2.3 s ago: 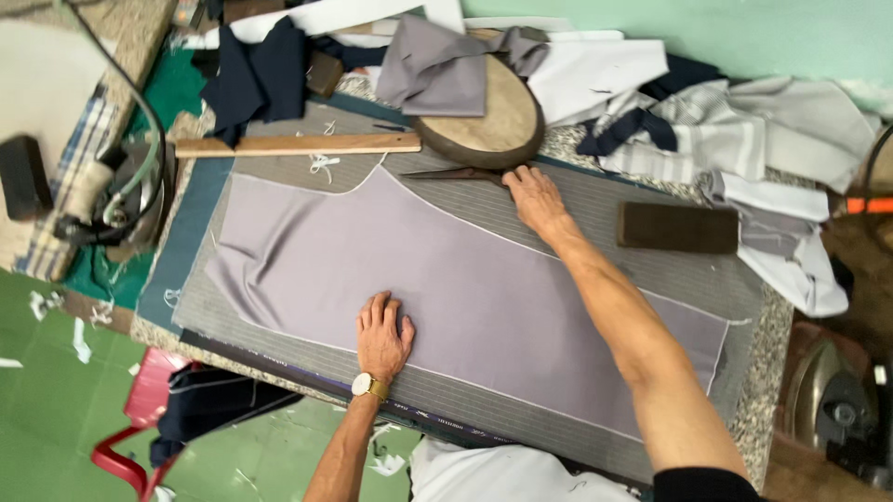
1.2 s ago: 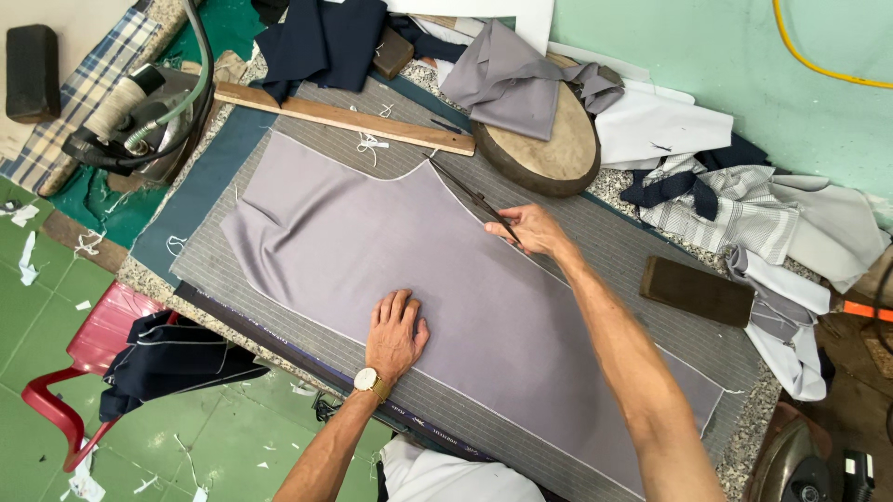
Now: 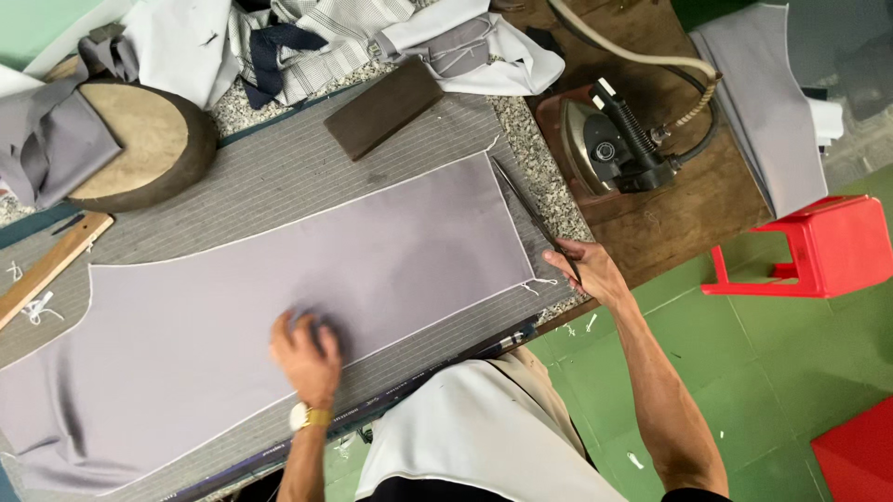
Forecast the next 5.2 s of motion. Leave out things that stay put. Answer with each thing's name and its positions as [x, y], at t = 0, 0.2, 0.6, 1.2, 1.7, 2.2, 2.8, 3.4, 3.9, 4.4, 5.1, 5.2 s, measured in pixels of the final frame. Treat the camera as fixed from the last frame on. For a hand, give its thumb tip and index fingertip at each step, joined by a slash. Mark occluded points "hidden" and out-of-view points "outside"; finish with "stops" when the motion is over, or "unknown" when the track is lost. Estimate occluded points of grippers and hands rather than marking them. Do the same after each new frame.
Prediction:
large dark tailor's scissors: [537, 222] [532, 213] [530, 210] [546, 348] [527, 350] [531, 349] [656, 349] [560, 318] [304, 317] [206, 357] [181, 289] [175, 288]
left hand: [320, 328]/[308, 315] [357, 316]/[344, 307] [359, 315]/[346, 307] [359, 321]/[348, 306] [356, 325]/[345, 309] [359, 325]/[348, 308] [586, 364]/[601, 334] [481, 303]/[483, 283] unknown
right hand: [546, 254]/[555, 239] [540, 245]/[550, 232] [532, 241]/[542, 227] [544, 391]/[540, 386] [515, 386]/[515, 380] [516, 382]/[519, 375] [624, 394]/[633, 369] [544, 361]/[563, 335] [325, 372]/[324, 323] [227, 394]/[231, 357] [195, 322]/[200, 288] [190, 320]/[196, 287]

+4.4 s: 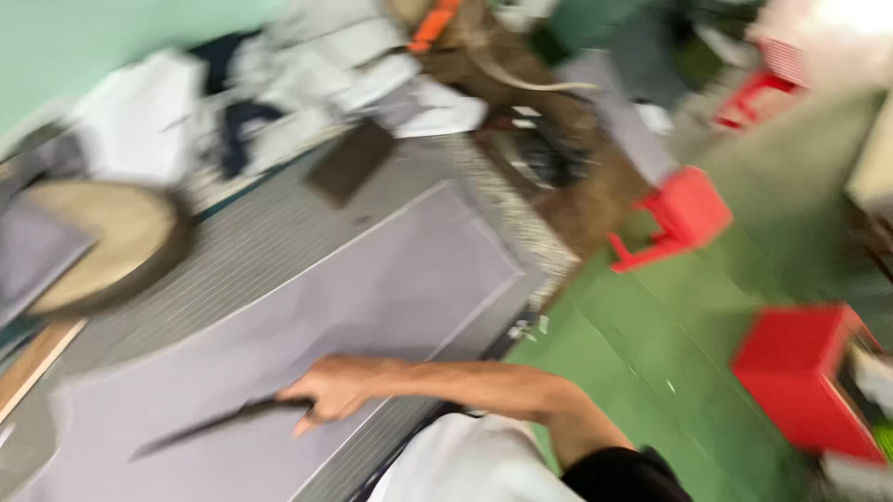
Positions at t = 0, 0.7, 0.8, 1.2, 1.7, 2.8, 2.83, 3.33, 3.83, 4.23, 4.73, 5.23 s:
large dark tailor's scissors: [254, 409] [195, 355] [187, 355] [165, 410] [167, 330] [202, 255] [202, 255] [202, 255] [202, 255] [202, 255] [202, 255] [260, 253]
lavender-grey trouser fabric panel: [279, 349] [279, 349] [279, 349] [279, 349] [285, 361] [296, 366] [294, 373] [332, 341] [296, 468] [288, 415] [280, 409] [274, 401]
right hand: [300, 430]/[283, 401] [228, 379]/[220, 347] [221, 378]/[214, 347] [200, 424]/[195, 393] [211, 353]/[188, 318] outside outside [119, 425]/[85, 456] [420, 286]/[413, 277] [404, 245]/[404, 244] [299, 255]/[283, 249] [313, 266]/[289, 248]

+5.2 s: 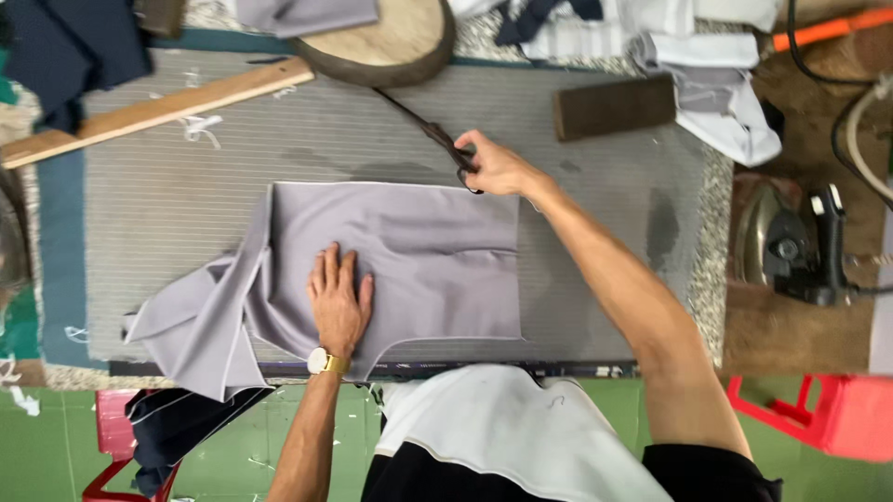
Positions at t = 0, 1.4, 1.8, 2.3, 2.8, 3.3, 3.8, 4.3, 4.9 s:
large dark tailor's scissors: [435, 132] [550, 186] [542, 109] [547, 114] stops
lavender-grey trouser fabric panel: [370, 265] [370, 265] [344, 255] [350, 263] [331, 251] stops
black-handled steam iron with beige hose: [795, 247] [795, 247] [795, 247] [795, 247] [795, 247] [795, 247] [795, 247] [802, 252] [617, 278]
left hand: [368, 276]/[352, 253] [462, 271]/[448, 238] [396, 291]/[363, 263] [383, 289]/[348, 254] [473, 289]/[465, 213] [491, 294]/[487, 227] [437, 303]/[398, 265] [430, 303]/[395, 266] [488, 268]/[482, 203]
right hand: [468, 176]/[459, 145] [544, 227]/[552, 212] [546, 155]/[566, 122] [513, 253]/[523, 221] [500, 295]/[511, 228] [528, 278]/[540, 226] [804, 224]/[854, 194] [800, 217]/[821, 221] [589, 267]/[608, 240]

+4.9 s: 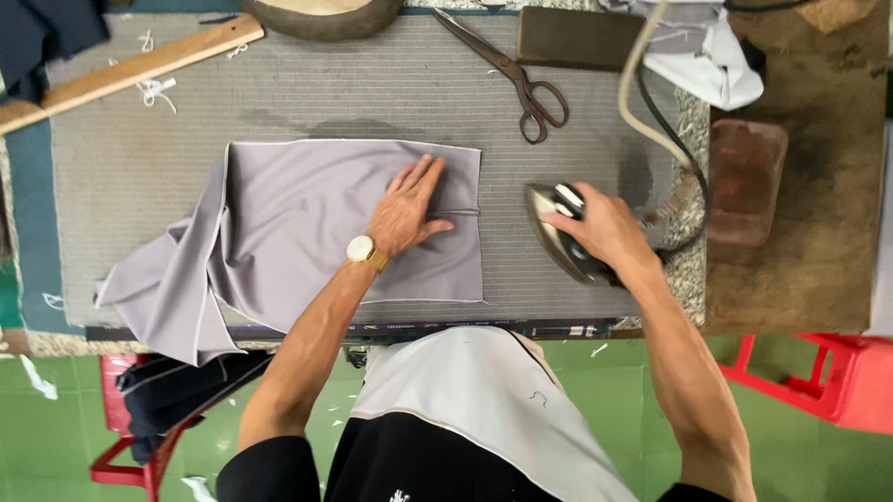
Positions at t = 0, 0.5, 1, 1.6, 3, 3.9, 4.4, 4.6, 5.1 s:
black-handled steam iron with beige hose: [579, 234] [540, 199] [467, 173] [377, 137] [568, 222] [520, 223] [511, 217] [499, 210] [527, 213]
left hand: [451, 231]/[440, 162] [436, 215]/[430, 160] [275, 169]/[253, 148] [234, 138]/[222, 136] [355, 242]/[325, 208] [455, 238]/[443, 176] [417, 235]/[397, 186] [422, 237]/[403, 181] [424, 233]/[413, 183]
right hand: [541, 220]/[566, 194] [502, 175]/[523, 153] [418, 178]/[428, 146] [314, 144]/[322, 125] [529, 203]/[547, 194] [472, 225]/[479, 202] [465, 227]/[472, 213] [447, 225]/[457, 213] [479, 226]/[486, 213]

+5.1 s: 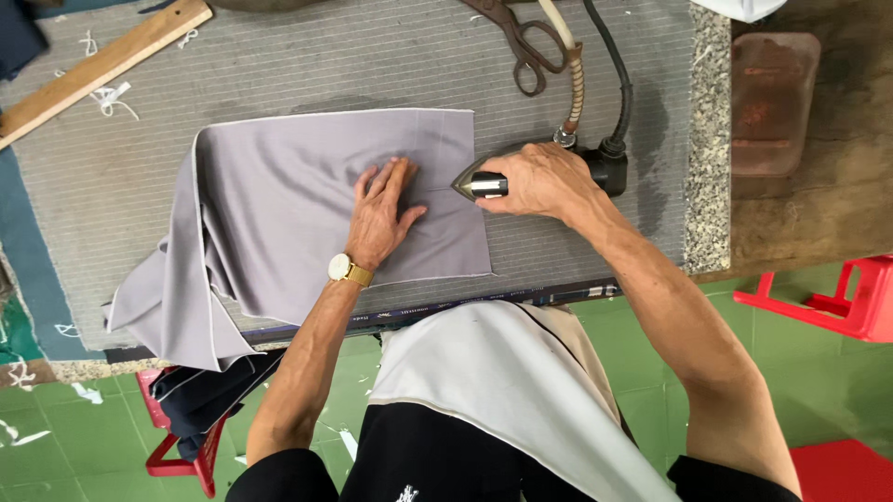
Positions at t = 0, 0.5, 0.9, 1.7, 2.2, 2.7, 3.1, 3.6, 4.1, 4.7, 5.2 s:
black-handled steam iron with beige hose: [533, 179] [506, 181] [468, 182] [531, 182] [433, 186] [417, 198] [425, 194] [430, 179] [527, 185] [650, 181] [667, 143]
dark rectangular wooden block: outside outside outside outside outside outside outside [119, 204] [380, 192] [460, 185] [464, 183]
left hand: [425, 211]/[406, 161] [428, 216]/[406, 156] [349, 237]/[304, 210] [401, 201]/[394, 163] [398, 52]/[381, 19] [543, 28]/outside [437, 11]/outside [126, 252]/[179, 224] [353, 233]/[343, 167] [418, 223]/[428, 158] [422, 220]/[431, 159]
right hand: [483, 203]/[489, 186] [449, 209]/[451, 187] [415, 212]/[413, 191] [481, 206]/[490, 190] [384, 220]/[386, 199] [370, 235]/[384, 213] [375, 224]/[376, 205] [374, 221]/[389, 197] [471, 203]/[487, 198] [627, 145]/[647, 150] [657, 75]/[673, 92]

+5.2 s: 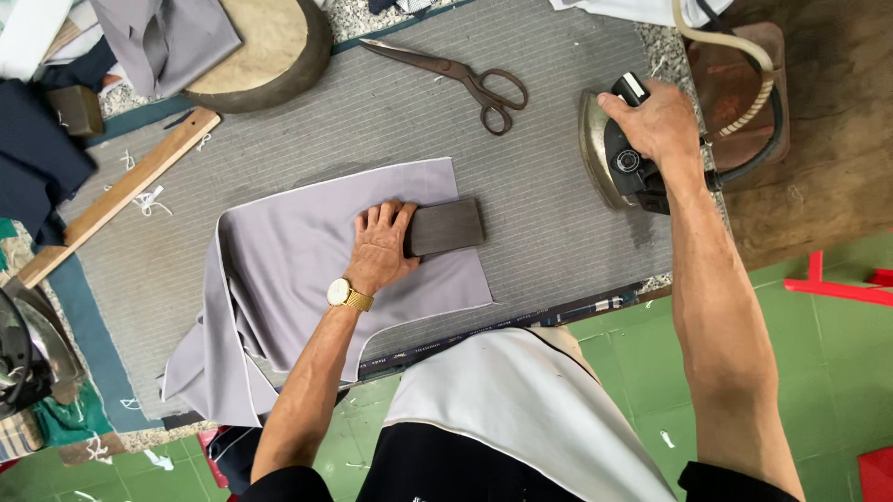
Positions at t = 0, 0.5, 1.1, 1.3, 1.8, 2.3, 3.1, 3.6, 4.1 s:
lavender-grey trouser fabric panel: [300, 265] [300, 265] [309, 289] [313, 289] [324, 326] [211, 274] [307, 288] stops
dark rectangular wooden block: [435, 227] [299, 118] [262, 152] stops
left hand: [417, 263]/[414, 206] [298, 166]/[288, 123] [300, 203]/[290, 191] [310, 209]/[304, 211] [329, 317]/[319, 296] [56, 351]/[45, 319] [252, 416]/[230, 372] [377, 245]/[356, 223] [439, 186]/[426, 150]
right hand: [602, 96]/[625, 106] [605, 78]/[638, 76] [450, 149]/[460, 107] [422, 178]/[407, 143] [436, 176]/[432, 175] [360, 97]/[346, 95] [475, 295]/[469, 293] [421, 301]/[410, 284] [451, 301]/[444, 260]

